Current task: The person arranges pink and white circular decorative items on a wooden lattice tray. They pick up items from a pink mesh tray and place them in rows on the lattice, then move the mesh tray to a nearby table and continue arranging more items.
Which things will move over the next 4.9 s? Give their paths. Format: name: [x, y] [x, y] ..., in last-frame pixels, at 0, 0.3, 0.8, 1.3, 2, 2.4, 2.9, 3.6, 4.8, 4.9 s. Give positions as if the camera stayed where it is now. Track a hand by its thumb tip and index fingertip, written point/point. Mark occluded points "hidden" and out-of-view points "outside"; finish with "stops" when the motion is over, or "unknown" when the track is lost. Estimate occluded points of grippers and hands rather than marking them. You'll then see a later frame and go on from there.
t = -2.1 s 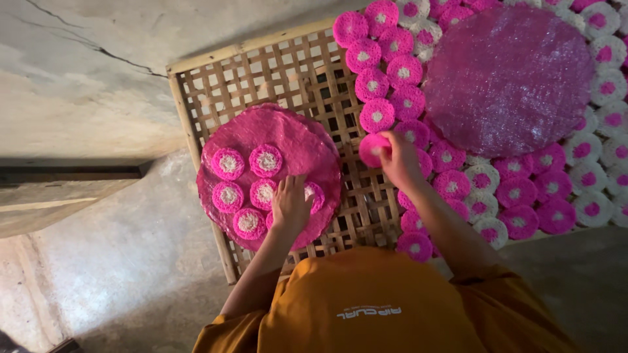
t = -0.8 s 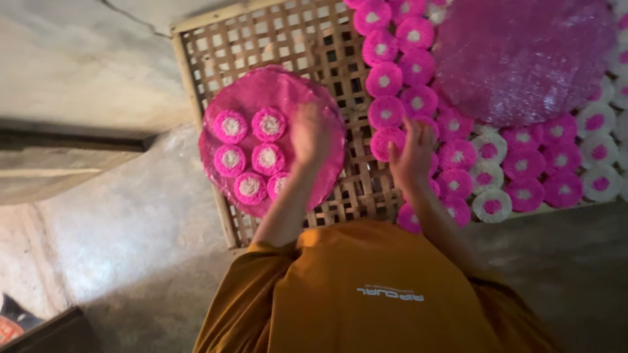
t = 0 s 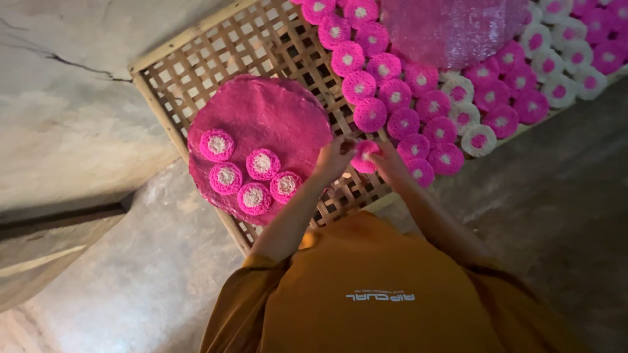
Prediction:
pink disc with white center: [366, 156] [375, 144] [369, 140] stops
pink disc with white center: [262, 164] [262, 164] [265, 164] [383, 175] [366, 167] stops
pink disc with white center: [286, 186] [286, 186] [286, 186] [286, 186] [286, 186] [303, 152] [266, 3] outside stops
pink disc with white center: [217, 145] [217, 145] [217, 145] [217, 145] [217, 145] [217, 145] [209, 140] [249, 61] [274, 19] [274, 19]
pink disc with white center: [226, 177] [226, 177] [226, 177] [226, 177] [226, 177] [226, 177] [226, 177] [226, 177] [285, 62] [289, 54]
pink disc with white center: [254, 198] [254, 198] [254, 198] [254, 198] [254, 198] [254, 198] [254, 198] [254, 198] [240, 195] [239, 195]
left hand: [357, 148]/[352, 139] [364, 141]/[360, 132] [263, 164]/[254, 159] [344, 182]/[341, 170] [283, 187]/[269, 171] [304, 170]/[289, 159] [207, 151]/[189, 150] [248, 81]/[233, 71] [243, 169]/[225, 157] [234, 187]/[213, 174]
right hand: [368, 154]/[366, 145] [380, 144]/[386, 128] [324, 180]/[325, 167] [388, 177]/[388, 164] [351, 165]/[348, 150] [308, 148]/[300, 154] [269, 1]/outside [249, 56]/[248, 60] [287, 62]/[287, 57] [290, 54]/[290, 44]

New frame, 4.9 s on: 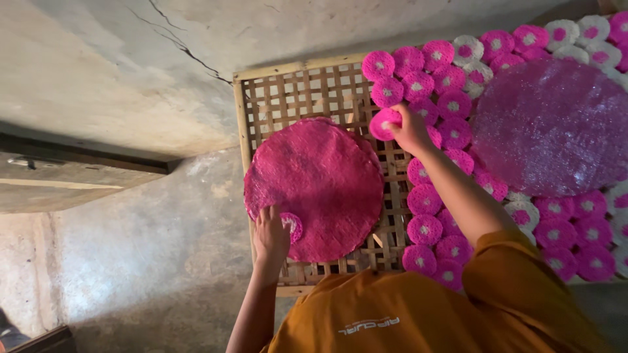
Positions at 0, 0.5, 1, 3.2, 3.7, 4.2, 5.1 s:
pink disc with white center: [289, 227] [295, 216] [339, 211] [395, 143] stops
white disc with pink center: hidden hidden hidden [279, 140] [382, 173] [395, 171] [393, 174]
white disc with pink center: hidden hidden hidden [354, 177] [354, 176] [356, 178] [399, 203]
round pink mesh sheet: [314, 190] [318, 186] [319, 186] hidden [554, 156] stops
left hand: [290, 223]/[278, 204] [294, 221]/[286, 214] [347, 233]/[338, 218] [278, 144]/[265, 143] [365, 184]/[357, 166] [351, 182]/[345, 174] [356, 215]/[352, 207]
right hand: [386, 124]/[389, 115] [349, 191]/[347, 181] [345, 204]/[336, 207] unknown

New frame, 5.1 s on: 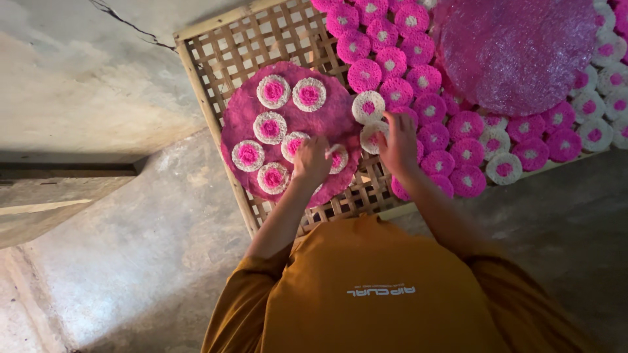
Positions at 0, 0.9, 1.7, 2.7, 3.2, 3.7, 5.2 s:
white disc with pink center: [335, 159] [378, 181] [370, 163] stops
white disc with pink center: [304, 179] [304, 179] [370, 213] [371, 174] stops
white disc with pink center: [309, 94] [309, 94] [309, 94] [299, 88] outside outside outside
white disc with pink center: [274, 91] [274, 91] [274, 91] [268, 85] [262, 88] [255, 43] [305, 7]
white disc with pink center: [270, 127] [270, 127] [270, 127] [270, 127] [270, 127] [270, 127] [311, 48]
white disc with pink center: [248, 155] [248, 155] [248, 155] [248, 155] [248, 155] [248, 155] [239, 142]
left hand: [331, 153]/[326, 146] [349, 177]/[350, 170] [355, 217]/[352, 207] [258, 86]/[241, 75] [248, 76]/[240, 71] [244, 32]/[235, 27] [218, 140]/[208, 138]
right hand: [378, 135]/[382, 118] [389, 180]/[397, 166] [376, 219]/[374, 212] [298, 95]/[298, 90] outside [252, 9]/[256, 11] [312, 38]/[305, 19]

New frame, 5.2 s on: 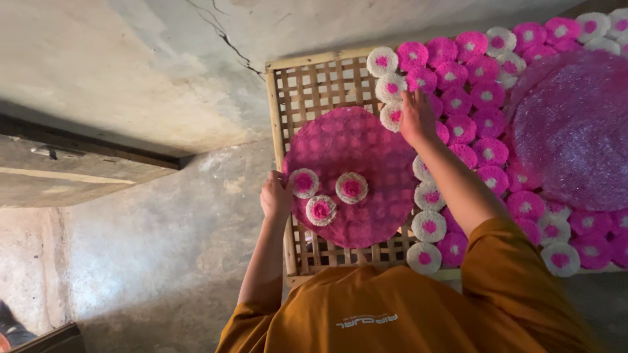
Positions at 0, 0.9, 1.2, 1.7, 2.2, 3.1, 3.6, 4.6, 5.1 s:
white disc with pink center: [394, 117] [408, 107] stops
white disc with pink center: [303, 182] [413, 142] [414, 134] stops
white disc with pink center: [321, 210] [321, 210] [311, 201] [403, 171] [412, 159] stops
white disc with pink center: [351, 187] [351, 187] [351, 187] [351, 187] [339, 179] [413, 185] stops
round pink mesh sheet: [349, 176] [329, 165] [330, 165] [328, 161] [328, 164] [321, 175] [486, 145] hidden hidden
stack of pink mesh sheets: [581, 133] [581, 133] [581, 133] [581, 133] [581, 133] [581, 133] [581, 133] [596, 105] outside
left hand: [291, 180]/[282, 176] [279, 185]/[280, 184] [295, 198]/[297, 194] [293, 191]/[292, 185] [313, 193]/[317, 180] [313, 198]/[310, 181] [438, 206]/[431, 185] [405, 211]/[395, 198] [372, 215]/[354, 208]
right hand: [402, 112]/[401, 96] [420, 138]/[423, 128] [380, 159]/[385, 153] [407, 168]/[410, 165] [349, 186]/[352, 176] [386, 196]/[396, 178] [593, 138]/[596, 137] outside outside

